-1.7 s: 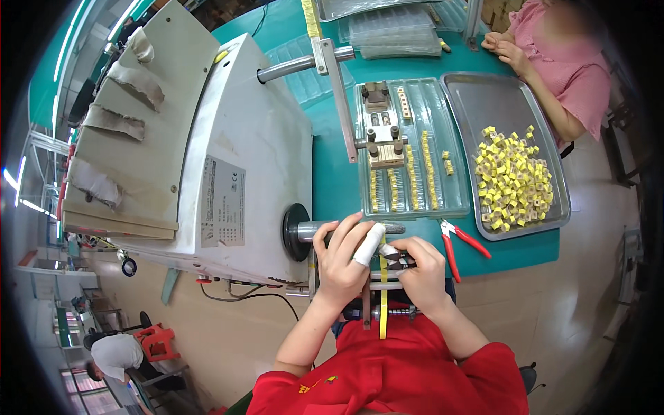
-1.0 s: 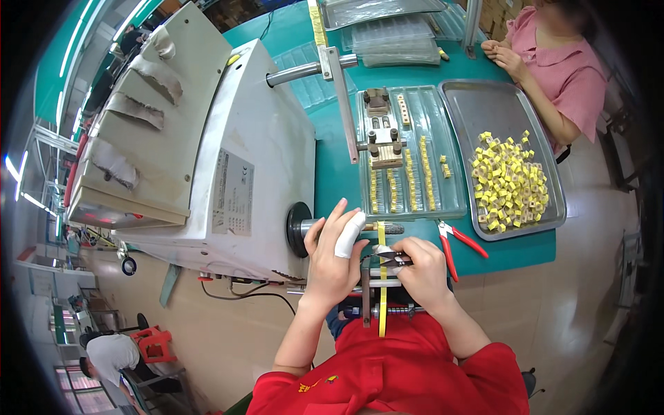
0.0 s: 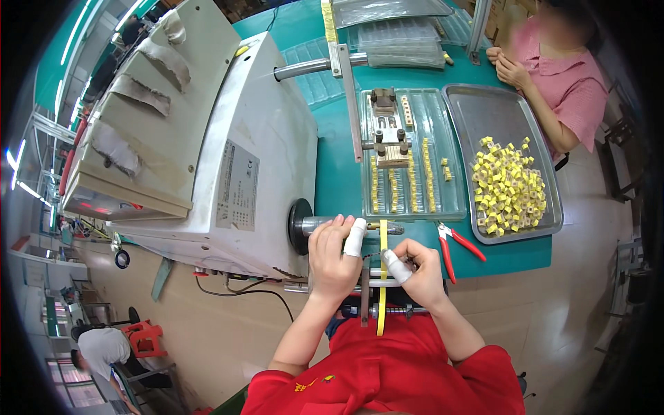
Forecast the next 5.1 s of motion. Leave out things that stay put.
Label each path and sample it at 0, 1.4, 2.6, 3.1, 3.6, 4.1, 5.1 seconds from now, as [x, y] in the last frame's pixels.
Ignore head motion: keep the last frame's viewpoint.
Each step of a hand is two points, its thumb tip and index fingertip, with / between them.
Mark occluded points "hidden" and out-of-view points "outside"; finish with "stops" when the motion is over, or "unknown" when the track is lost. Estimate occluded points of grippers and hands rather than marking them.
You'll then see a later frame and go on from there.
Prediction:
small black cutters: [409, 266] [400, 231] [428, 224] [465, 195] [450, 192] [420, 228] [405, 231]
small yellow bobbin: [448, 177] [448, 177] [448, 177] [448, 177] [448, 178] [391, 223] [382, 225]
left hand: [358, 234]/[359, 219] [379, 242]/[367, 210] [378, 250]/[366, 212] [377, 249]/[366, 213] [376, 248]/[364, 211] [379, 250]/[366, 212] [373, 246]/[363, 212]
right hand: [383, 257]/[390, 261] [411, 241]/[413, 222] [405, 220]/[406, 224] [473, 202]/[469, 180] [453, 198]/[452, 183] [394, 235]/[397, 220] [394, 232]/[394, 217]

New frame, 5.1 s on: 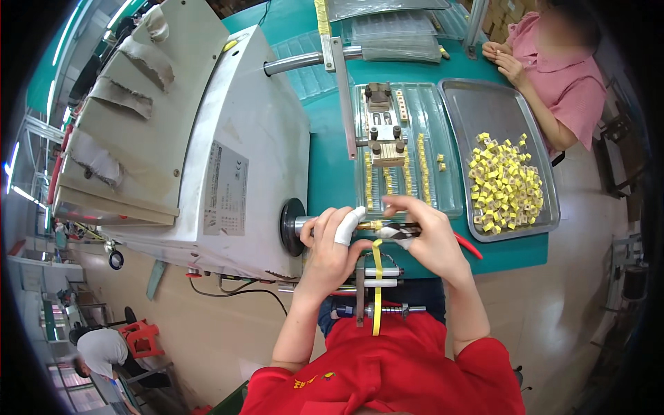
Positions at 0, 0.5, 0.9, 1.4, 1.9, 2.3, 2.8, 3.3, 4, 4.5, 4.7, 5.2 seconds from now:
small black cutters: [403, 230] [405, 266] [404, 259] [403, 258] [399, 253] [396, 257] [394, 258] [394, 257] [397, 262] [400, 232] [399, 230] [416, 237]
left hand: [370, 244]/[359, 210] [359, 238]/[358, 214] [352, 243]/[361, 224] [356, 237]/[375, 216] [359, 227]/[365, 208] [366, 243]/[376, 223] [355, 243]/[373, 225] [354, 243]/[377, 224] [349, 239]/[350, 218] [374, 242]/[360, 205] [375, 241]/[360, 204] [377, 248]/[360, 205]
right hand: [392, 231]/[392, 215] [383, 257]/[385, 248] [380, 245]/[383, 241] [382, 250]/[384, 242] [394, 250]/[395, 242] [391, 256]/[390, 243] [389, 258]/[388, 245] [393, 259]/[392, 248] [398, 264]/[395, 254] [410, 240]/[412, 222] [405, 238]/[407, 219] [391, 234]/[401, 211]

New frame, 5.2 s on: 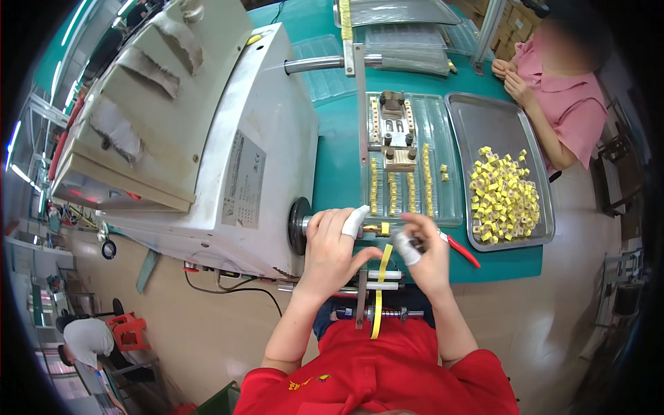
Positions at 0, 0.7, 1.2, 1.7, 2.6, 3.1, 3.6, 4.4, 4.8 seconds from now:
small black cutters: [416, 243] [497, 211] [437, 193] [416, 240] [405, 264] [404, 262] [403, 261] [397, 259] [396, 260]
small yellow bobbin: [444, 176] [444, 176] [445, 177] [397, 227] [383, 229] stops
left hand: [378, 252]/[364, 209] [379, 254]/[361, 209] [377, 253]/[362, 209] [376, 259]/[364, 213] [373, 248]/[366, 212] [354, 243]/[364, 227] [352, 246]/[371, 226] [357, 234]/[374, 220] [369, 247]/[371, 229]
right hand: [392, 239]/[402, 217] [496, 214]/[511, 191] [453, 197]/[448, 181] [397, 245]/[397, 222] [388, 266]/[388, 253] [380, 251]/[384, 247] [380, 250]/[383, 248] [388, 256]/[390, 241] [396, 262]/[392, 244]

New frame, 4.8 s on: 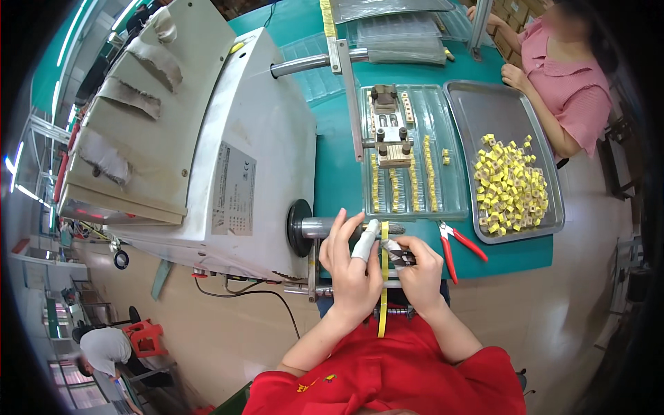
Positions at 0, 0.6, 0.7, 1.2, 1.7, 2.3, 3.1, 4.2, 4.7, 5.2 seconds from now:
small black cutters: [402, 257] [400, 259] [400, 259] [400, 260] [402, 261] [411, 235] [428, 222] [447, 174] [430, 213] [421, 234]
small yellow bobbin: [446, 161] [446, 161] [446, 161] [446, 161] [446, 161] [446, 161] [446, 161] [449, 161] [416, 203] [394, 223]
left hand: [372, 246]/[373, 227] [358, 243]/[379, 225] [358, 244]/[380, 225] [358, 243]/[378, 221] [353, 241]/[348, 215] [378, 241]/[365, 209] [381, 249]/[366, 208] [380, 250]/[364, 207] stops
right hand: [402, 259]/[396, 241] [397, 261]/[394, 245] [397, 261]/[394, 246] [403, 261]/[399, 249] [405, 265]/[402, 255] [406, 246]/[414, 227] [405, 233]/[412, 212] [459, 175]/[452, 162] [426, 219]/[425, 198] [396, 237]/[396, 220]

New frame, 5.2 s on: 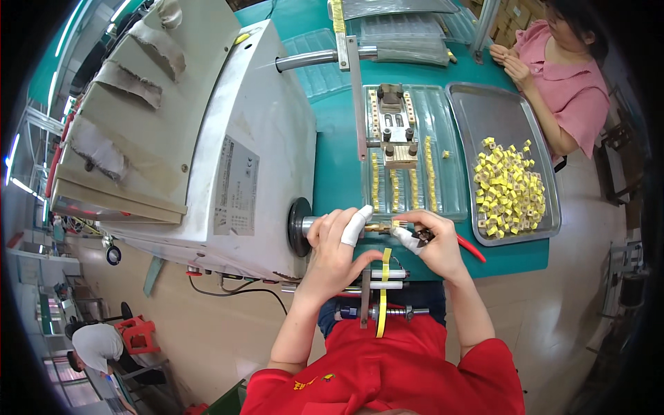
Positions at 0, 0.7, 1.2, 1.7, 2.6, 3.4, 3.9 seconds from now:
small black cutters: [421, 234] [409, 260] [408, 257] [409, 258] [404, 255] [400, 259] [400, 261]
left hand: [381, 255]/[366, 210] [377, 244]/[368, 209] [357, 242]/[366, 226] [358, 245]/[379, 222] [357, 236]/[379, 216] [365, 241]/[379, 226] [368, 236]/[377, 224]
right hand: [396, 237]/[397, 220] [392, 260]/[393, 249] [385, 244]/[388, 243] [385, 246]/[388, 245] [398, 252]/[399, 243] [395, 258]/[397, 246] [395, 260]/[396, 247]

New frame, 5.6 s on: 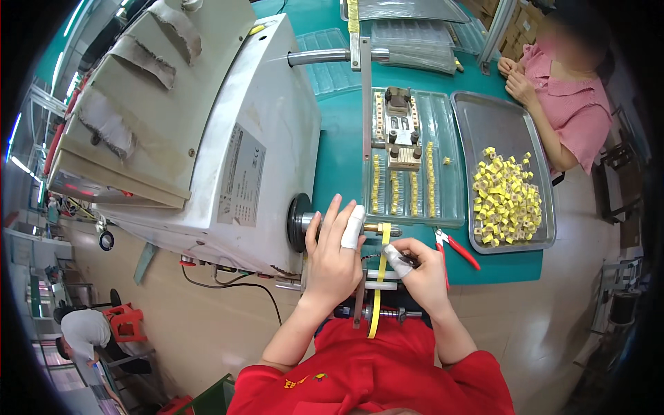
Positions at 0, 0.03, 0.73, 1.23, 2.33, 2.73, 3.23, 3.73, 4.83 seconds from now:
small black cutters: [409, 261] [409, 263] [411, 269] [409, 261] [407, 236] [413, 229] [488, 198] [442, 184] [405, 271]
small yellow bobbin: [446, 161] [446, 161] [446, 161] [446, 161] [446, 161] [446, 161] [446, 161] [439, 176] [386, 228]
left hand: [355, 237]/[359, 211] [356, 237]/[359, 212] [357, 220]/[358, 195] [353, 203]/[354, 196] [378, 252]/[364, 209] [380, 256]/[361, 210] [377, 254]/[360, 208] [375, 255]/[364, 213] [377, 247]/[367, 213]
right hand: [387, 256]/[390, 252] [387, 257]/[390, 255] [386, 251]/[388, 257] [393, 256]/[392, 244] [411, 241]/[414, 221] [391, 229]/[394, 228] [492, 207]/[501, 185] [447, 191]/[446, 173] [390, 263]/[391, 249]

